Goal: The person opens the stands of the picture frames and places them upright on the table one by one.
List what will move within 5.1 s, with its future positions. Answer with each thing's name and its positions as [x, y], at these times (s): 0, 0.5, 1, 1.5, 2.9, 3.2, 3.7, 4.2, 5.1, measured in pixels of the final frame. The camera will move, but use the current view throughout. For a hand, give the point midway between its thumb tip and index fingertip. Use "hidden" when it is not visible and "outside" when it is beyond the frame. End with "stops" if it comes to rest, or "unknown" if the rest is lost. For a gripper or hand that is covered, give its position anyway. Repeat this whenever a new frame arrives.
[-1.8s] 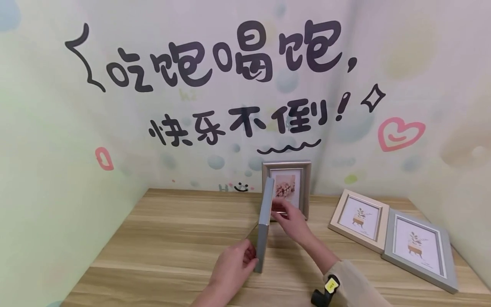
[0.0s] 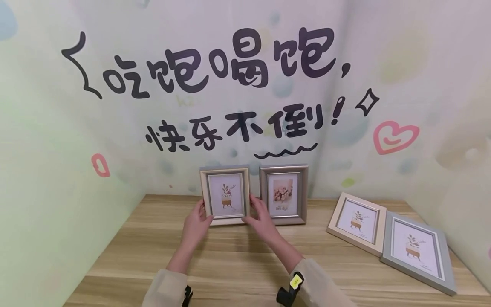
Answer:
left hand: [207, 207] [208, 209] [210, 207] [237, 202] [327, 230] [331, 231] [332, 233] [330, 237] [331, 237]
right hand: [246, 205] [245, 207] [256, 205] [279, 205] [370, 228] [373, 233] [365, 234] [363, 236] [371, 238]

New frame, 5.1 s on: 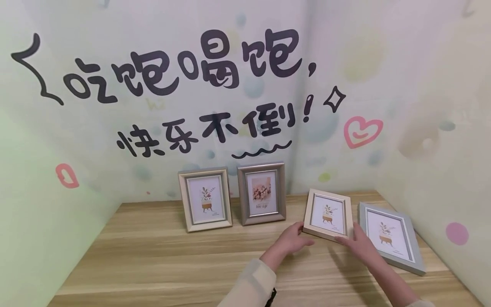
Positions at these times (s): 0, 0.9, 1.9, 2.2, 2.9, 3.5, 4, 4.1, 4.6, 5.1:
light wooden picture frame: [328, 215] [327, 215] [324, 218] [325, 213] [322, 208] [316, 214] [316, 216] [317, 217] [321, 222] [324, 228]
left hand: [309, 231] [308, 231] [301, 230] [302, 233] [295, 232] [292, 232] [292, 236] [293, 237] [297, 243] [301, 254]
right hand: [345, 229] [348, 237] [348, 232] [350, 231] [344, 226] [338, 229] [341, 203] [334, 200] [312, 207] [316, 216]

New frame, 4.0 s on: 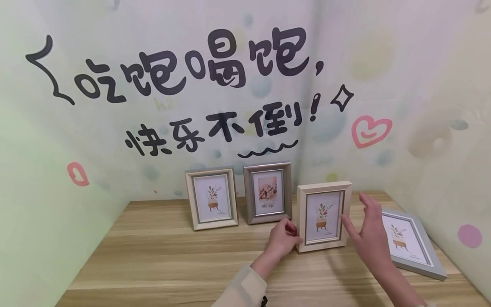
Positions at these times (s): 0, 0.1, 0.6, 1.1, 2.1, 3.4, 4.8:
light wooden picture frame: [323, 217] [324, 217] [328, 222] [331, 228] [339, 233] stops
left hand: [298, 236] [299, 237] [303, 243] [308, 254] [318, 260] [325, 231] [321, 265]
right hand: [348, 203] [341, 200] [319, 206] [323, 216] [336, 225] [339, 228] [339, 228]

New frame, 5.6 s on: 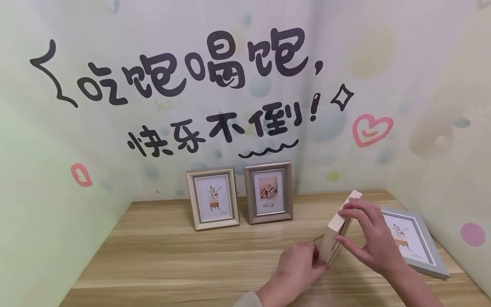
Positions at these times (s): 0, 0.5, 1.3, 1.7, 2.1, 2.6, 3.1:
light wooden picture frame: [338, 230] [340, 230] [335, 199] [326, 192] [319, 191] stops
left hand: [321, 263] [319, 261] [310, 215] [305, 207] [305, 210] [308, 214] [309, 216]
right hand: [342, 222] [346, 225] [357, 210] [346, 202] [339, 198] [339, 200] [336, 201]

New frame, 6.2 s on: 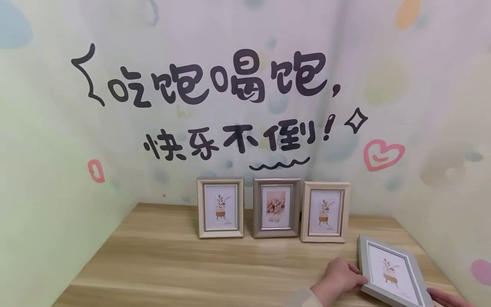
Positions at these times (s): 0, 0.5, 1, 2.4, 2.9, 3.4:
blue-gray picture frame: [392, 273] [388, 258] [381, 253] [356, 263] [355, 265] hidden

